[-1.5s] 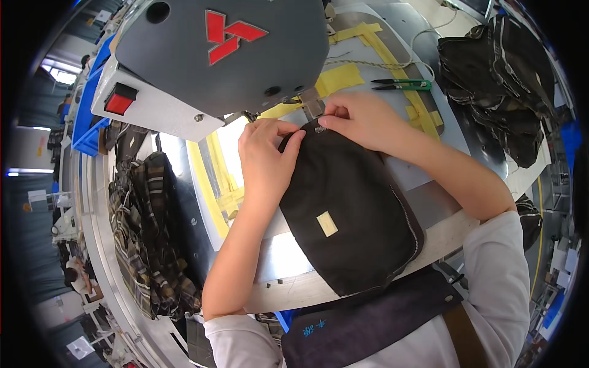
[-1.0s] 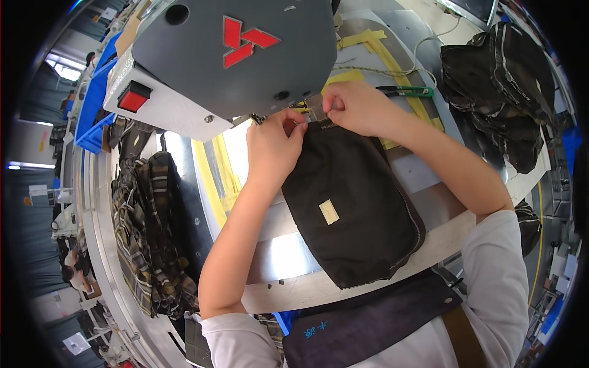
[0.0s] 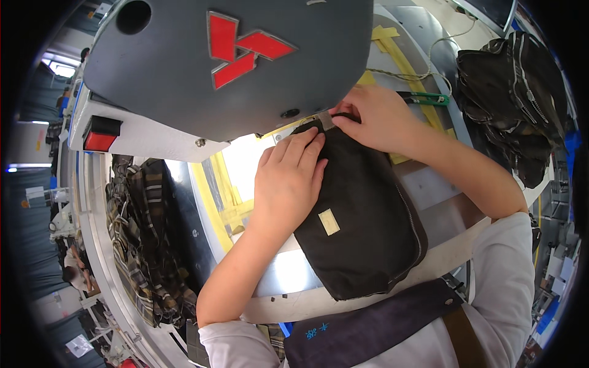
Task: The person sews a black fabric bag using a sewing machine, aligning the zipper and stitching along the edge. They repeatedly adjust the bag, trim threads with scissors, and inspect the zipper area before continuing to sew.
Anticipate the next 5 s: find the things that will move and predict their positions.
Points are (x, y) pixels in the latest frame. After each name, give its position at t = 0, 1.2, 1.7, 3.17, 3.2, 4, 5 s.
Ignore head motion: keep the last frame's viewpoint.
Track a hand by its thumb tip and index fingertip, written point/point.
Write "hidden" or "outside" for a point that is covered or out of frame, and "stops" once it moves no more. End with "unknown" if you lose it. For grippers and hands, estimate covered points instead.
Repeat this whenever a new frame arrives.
left hand: (321, 163)/(321, 138) (307, 148)/(301, 134) (311, 143)/(299, 141) (315, 157)/(317, 132) (317, 158)/(319, 133) (312, 128)/(297, 117) (294, 134)/(294, 127)
right hand: (342, 116)/(340, 110) (342, 128)/(340, 124) (343, 127)/(343, 122) (346, 131)/(331, 121) (346, 130)/(332, 121) (347, 135)/(332, 122) (347, 138)/(331, 122)

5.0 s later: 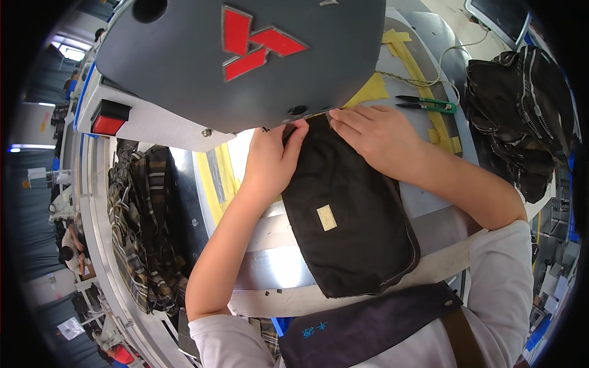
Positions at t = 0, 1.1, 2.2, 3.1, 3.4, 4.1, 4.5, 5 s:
black zippered fabric bag with yellow label: (350, 208) (351, 209) (351, 212) (350, 213) (350, 213) (349, 208) (347, 206) (338, 213)
left hand: (301, 130)/(300, 124) (310, 148)/(313, 140) (314, 164)/(320, 136) (314, 164)/(321, 133) (314, 163)/(319, 134) (311, 154)/(314, 128) (311, 149)/(314, 125) (304, 155)/(306, 132)

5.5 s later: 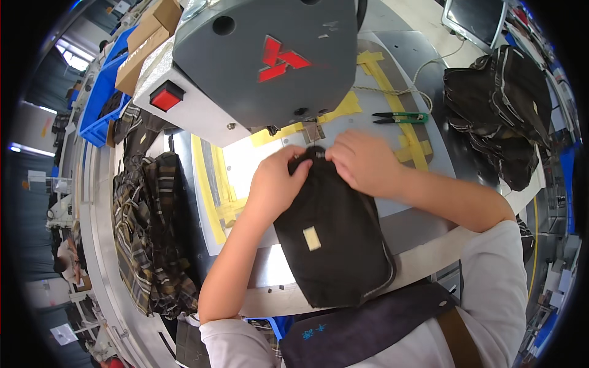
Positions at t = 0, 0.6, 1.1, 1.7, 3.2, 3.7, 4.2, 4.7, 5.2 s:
black zippered fabric bag with yellow label: (333, 232) (326, 261) (321, 260) (322, 258) (338, 256) (339, 257) (341, 246) stops
green thread snips: (401, 118) (403, 116) (346, 160) (381, 124) stops
left hand: (308, 164)/(298, 156) (317, 213)/(322, 205) (310, 206)/(317, 204) (310, 201)/(318, 201) (327, 219)/(321, 226) (333, 223)/(324, 225) (337, 201)/(331, 196) (338, 206)/(333, 197) (336, 209)/(332, 197)
right hand: (336, 167)/(332, 158) (407, 126)/(403, 112) (348, 168)/(354, 156) (365, 133)/(376, 121) (359, 223)/(366, 224) (360, 223)/(367, 225) (343, 185)/(343, 183) stops

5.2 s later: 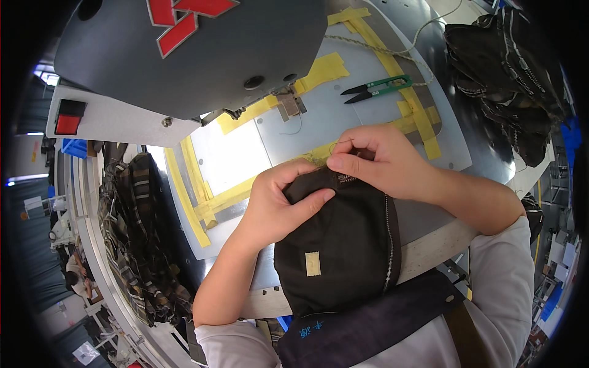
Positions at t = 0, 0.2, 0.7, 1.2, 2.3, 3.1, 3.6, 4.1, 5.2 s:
black zippered fabric bag with yellow label: (339, 243) (335, 241) (350, 226) (318, 213) (368, 214) (361, 214) (365, 218) (362, 223) (362, 221)
left hand: (328, 195)/(322, 182) (319, 185)/(311, 175) (202, 214)/(174, 187) (255, 193)/(246, 191) (304, 149)/(305, 141) (303, 148)/(298, 139) (313, 165)/(311, 153) (302, 155)/(303, 153) (309, 167)/(303, 149)
right hand: (330, 163)/(329, 168) (331, 156)/(328, 160) (362, 199)/(342, 173) (366, 156)/(355, 139) (339, 149)/(339, 123) (326, 138)/(322, 126) (322, 138)/(319, 129) (320, 157)/(316, 148) (332, 149)/(329, 142)

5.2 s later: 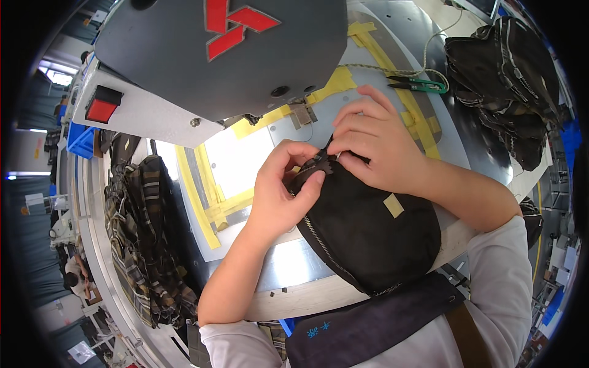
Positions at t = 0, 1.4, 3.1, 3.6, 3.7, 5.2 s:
black zippered fabric bag with yellow label: (368, 224) (371, 230) (361, 234) (337, 230) (337, 230) (345, 233)
left hand: (319, 173)/(314, 157) (322, 181)/(330, 175) (316, 176)/(309, 168) (314, 168)/(304, 164) (314, 168)/(305, 164) (320, 172)/(315, 163)
right hand: (340, 157)/(338, 150) (333, 160)/(334, 156) (335, 176)/(339, 173) (333, 166)/(329, 153) (332, 164)/(329, 151) (331, 166)/(333, 156)

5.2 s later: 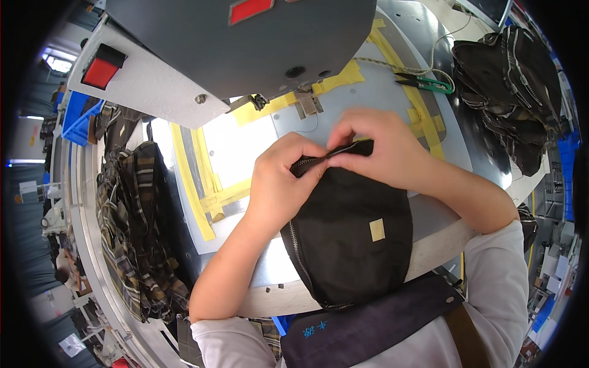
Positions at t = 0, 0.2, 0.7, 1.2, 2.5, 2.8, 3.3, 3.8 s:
left hand: (324, 164)/(320, 154) (324, 169)/(319, 161) (323, 171)/(327, 161) (325, 172)/(329, 163) (330, 174)/(315, 171) stops
right hand: (337, 159)/(339, 148) (349, 173)/(350, 169) (351, 183)/(350, 181) (348, 181)/(349, 180) (335, 160)/(339, 151) (335, 159)/(338, 150) (337, 155)/(341, 149) (336, 160)/(340, 151)

